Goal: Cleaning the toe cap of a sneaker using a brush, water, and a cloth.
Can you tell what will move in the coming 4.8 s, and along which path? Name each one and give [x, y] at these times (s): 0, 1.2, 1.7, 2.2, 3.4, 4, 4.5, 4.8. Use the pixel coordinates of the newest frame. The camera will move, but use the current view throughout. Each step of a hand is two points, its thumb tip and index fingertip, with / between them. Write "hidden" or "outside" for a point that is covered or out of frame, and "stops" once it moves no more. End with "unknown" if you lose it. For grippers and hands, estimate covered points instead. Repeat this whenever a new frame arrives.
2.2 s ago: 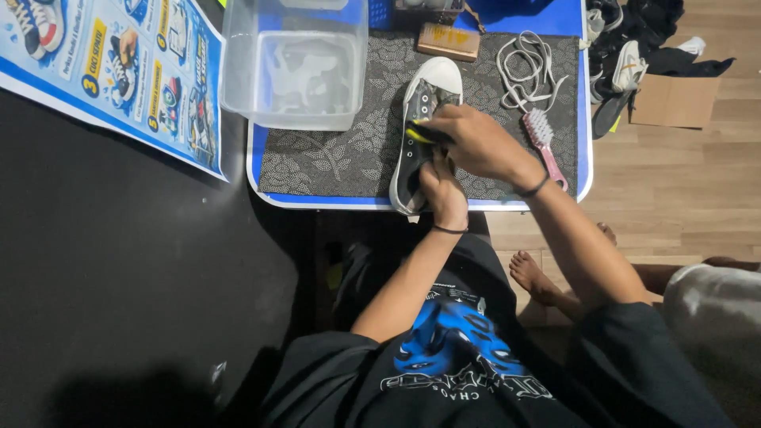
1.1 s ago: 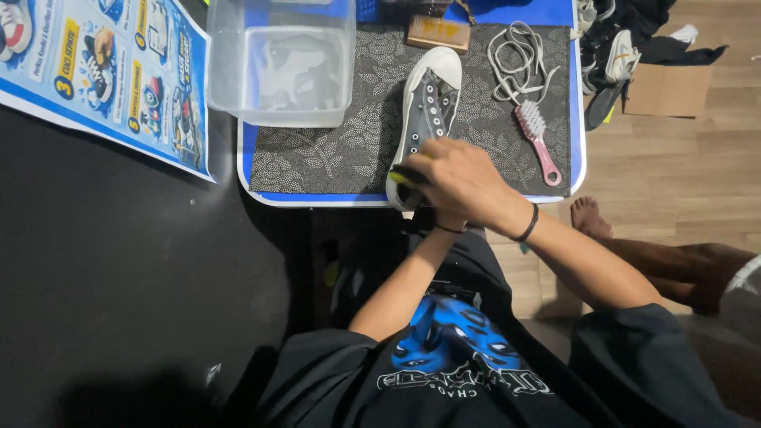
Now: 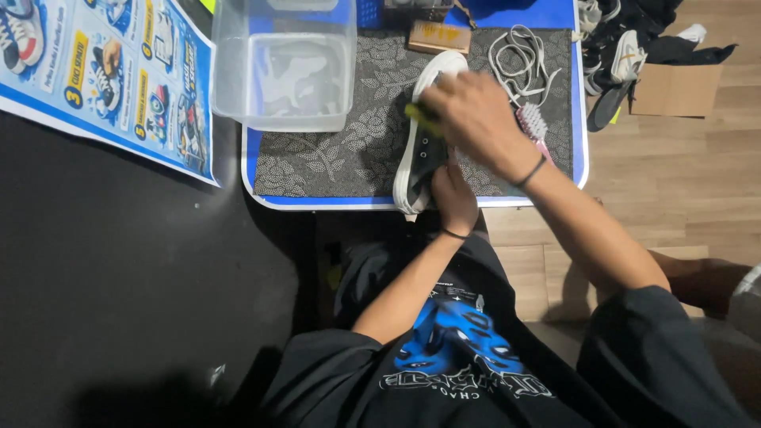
yellow and black cloth: [423, 118] [422, 142] [424, 143] [410, 160] [427, 96] [435, 108] [418, 164] [422, 151]
left hand: [451, 155]/[463, 171] [449, 155]/[462, 169] [453, 162]/[462, 174] [447, 162]/[456, 173] [443, 153]/[462, 169] [444, 150]/[452, 145] [447, 162]/[457, 170] [452, 164]/[460, 168]
right hand: [408, 111]/[437, 107] [427, 151]/[421, 155] [425, 158]/[423, 160] [413, 167]/[402, 174] [454, 125]/[423, 101] [467, 115]/[437, 104] [430, 177]/[406, 176] [442, 148]/[417, 150]

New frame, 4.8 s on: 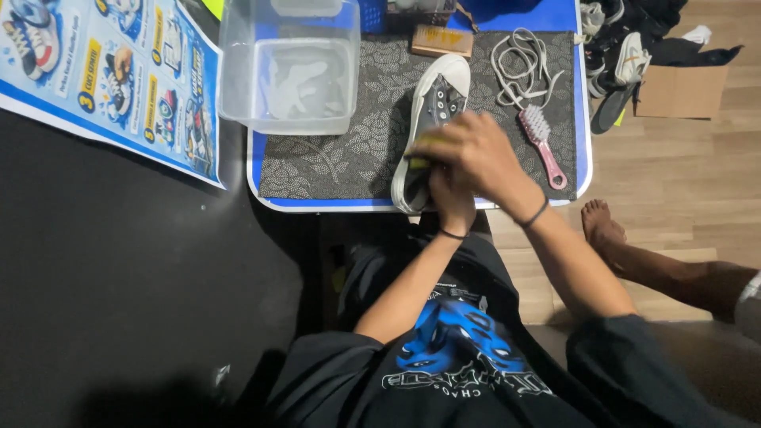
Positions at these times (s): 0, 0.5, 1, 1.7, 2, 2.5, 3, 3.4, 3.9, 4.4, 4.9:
yellow and black cloth: [423, 151] [429, 118] [431, 110] [443, 142] [445, 62] [417, 135] [406, 160] [415, 129] [402, 163] [432, 86] [395, 190]
left hand: [454, 165]/[463, 169] [454, 168]/[457, 178] [448, 154]/[451, 142] [444, 165]/[453, 164] [445, 164]/[449, 159] [444, 163]/[457, 175] [441, 163]/[457, 176] [448, 164]/[459, 175] [444, 174]/[459, 181] [448, 156]/[460, 172] [457, 172]/[461, 183]
right hand: [444, 149]/[419, 150] [446, 140]/[418, 125] [420, 108]/[436, 100] [454, 144]/[437, 132] [450, 75]/[447, 50] [434, 132]/[413, 119] [433, 162]/[416, 159] [434, 129]/[416, 117] [428, 167]/[408, 162] [430, 85]/[445, 75] [408, 203]/[389, 183]

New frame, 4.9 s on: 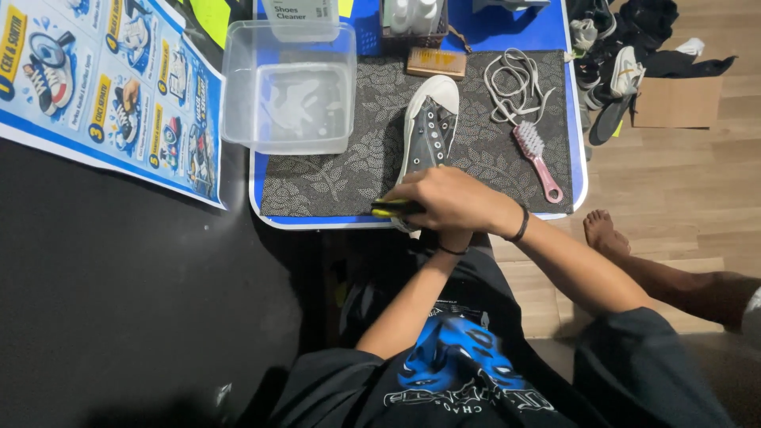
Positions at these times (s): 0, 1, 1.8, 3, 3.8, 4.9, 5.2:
black sneaker with white toe cap: [426, 149] [424, 154] [413, 156] [418, 148] [440, 133] [468, 99] [457, 97]
yellow and black cloth: [395, 208] [409, 166] [412, 146] [506, 134] stops
pink scrub brush: [535, 155] [535, 155] [535, 155] [537, 147] [586, 148] [500, 103] [496, 96]
left hand: [456, 188]/[461, 199] [447, 184]/[456, 186] [416, 163]/[422, 164] [425, 216]/[416, 188] [451, 113]/[456, 116] [440, 110]/[455, 75] [428, 125]/[433, 81]
right hand: [408, 221]/[388, 202] [424, 170]/[415, 151] [423, 161]/[406, 128] [533, 163]/[549, 145] [579, 163]/[586, 167] [506, 147]/[509, 113] [496, 144]/[491, 111]

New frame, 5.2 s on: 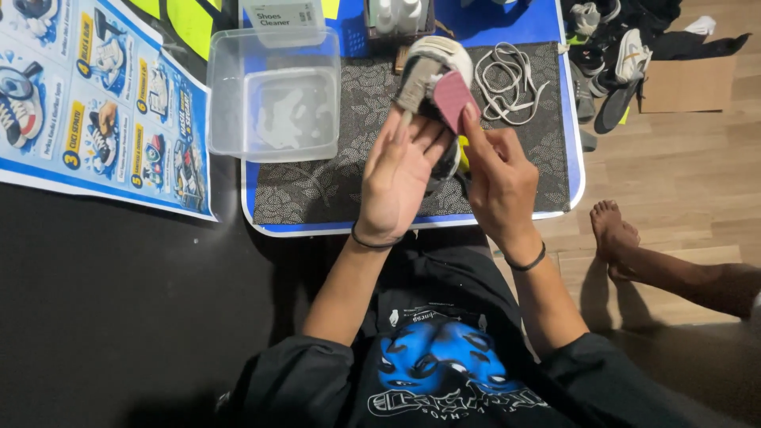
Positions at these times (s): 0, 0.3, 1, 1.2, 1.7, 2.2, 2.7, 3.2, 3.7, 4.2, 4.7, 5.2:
black sneaker with white toe cap: [433, 101] [417, 103] [427, 114] [442, 126] [444, 125] [438, 124] [470, 132] [456, 129] [447, 124] [455, 139] [463, 135] [456, 137]
pink scrub brush: [457, 107] [462, 143] [461, 159] [455, 106] [471, 154] [460, 174] [450, 140] [474, 184] [468, 157] [476, 111] [487, 175] [475, 195]
left hand: [403, 132]/[410, 84] [378, 137]/[393, 92] [378, 157]/[406, 108] [405, 164]/[428, 113] [389, 170]/[430, 118] [362, 167]/[412, 120] [403, 178]/[441, 141] [387, 176]/[437, 135] [383, 171]/[416, 134] [400, 186]/[436, 140] [388, 186]/[433, 137] [361, 180]/[415, 138]
right hand: [476, 146]/[467, 114] [474, 175]/[469, 148] [468, 184]/[466, 164] [478, 140]/[468, 118] [483, 180]/[476, 164] [473, 197]/[465, 180] [475, 169]/[454, 152] [477, 199]/[474, 187] [472, 183]/[468, 164] [486, 148]/[478, 128] [487, 196]/[484, 184] [482, 216]/[473, 202]

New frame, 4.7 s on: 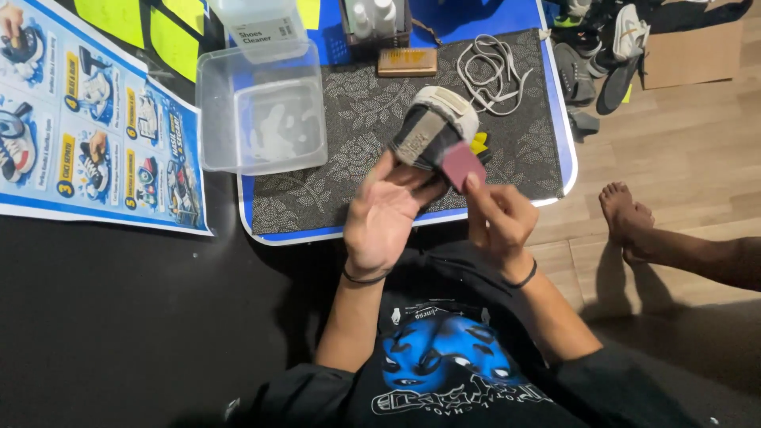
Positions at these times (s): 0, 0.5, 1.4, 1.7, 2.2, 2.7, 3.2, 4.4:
black sneaker with white toe cap: [434, 133] [428, 136] [442, 145] [434, 138] [423, 137] [416, 134] [413, 133] [426, 145]
pink scrub brush: [463, 170] [457, 190] [469, 180] [456, 151] [457, 167] [459, 184] [447, 181] [447, 159]
left hand: [366, 189]/[406, 138] [339, 186]/[389, 141] [348, 221]/[416, 149] [344, 210]/[397, 149] [369, 212]/[402, 141] [380, 197]/[395, 138] [372, 195]/[392, 139] [389, 205]/[407, 148]
right hand: [470, 190]/[464, 179] [468, 210]/[457, 198] [478, 200]/[469, 187] [466, 181]/[456, 161] [464, 193]/[455, 177] [464, 209]/[458, 191] [453, 204]/[446, 188] [464, 186]/[446, 168]

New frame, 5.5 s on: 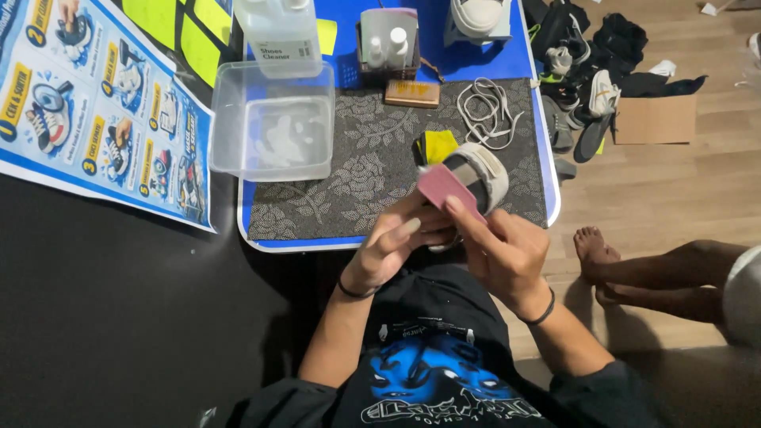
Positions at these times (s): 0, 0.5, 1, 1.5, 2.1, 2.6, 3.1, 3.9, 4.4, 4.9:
black sneaker with white toe cap: [468, 184] [459, 175] [429, 152] [428, 172] [388, 224] [376, 231] [368, 236] [383, 224] [399, 214] [415, 216]
pink scrub brush: [448, 194] [477, 223] [458, 202] [466, 164] [300, 124] [269, 118] [271, 121] [283, 106] [284, 119] [285, 130]
left hand: [411, 228]/[444, 189] [407, 216]/[440, 185] [371, 187]/[414, 154] [397, 211]/[412, 178] [339, 260]/[368, 246] [320, 267]/[351, 257] [310, 267]/[340, 255] [335, 256]/[353, 233] [354, 255]/[381, 224] [370, 263]/[400, 230]
right hand: [469, 220]/[449, 205] [489, 245]/[476, 231] [465, 228]/[458, 207] [473, 205]/[468, 175] [333, 138]/[307, 120] [296, 129]/[275, 122] [299, 130]/[283, 123] [307, 93]/[310, 99] [302, 97]/[311, 105] [295, 114]/[316, 118]

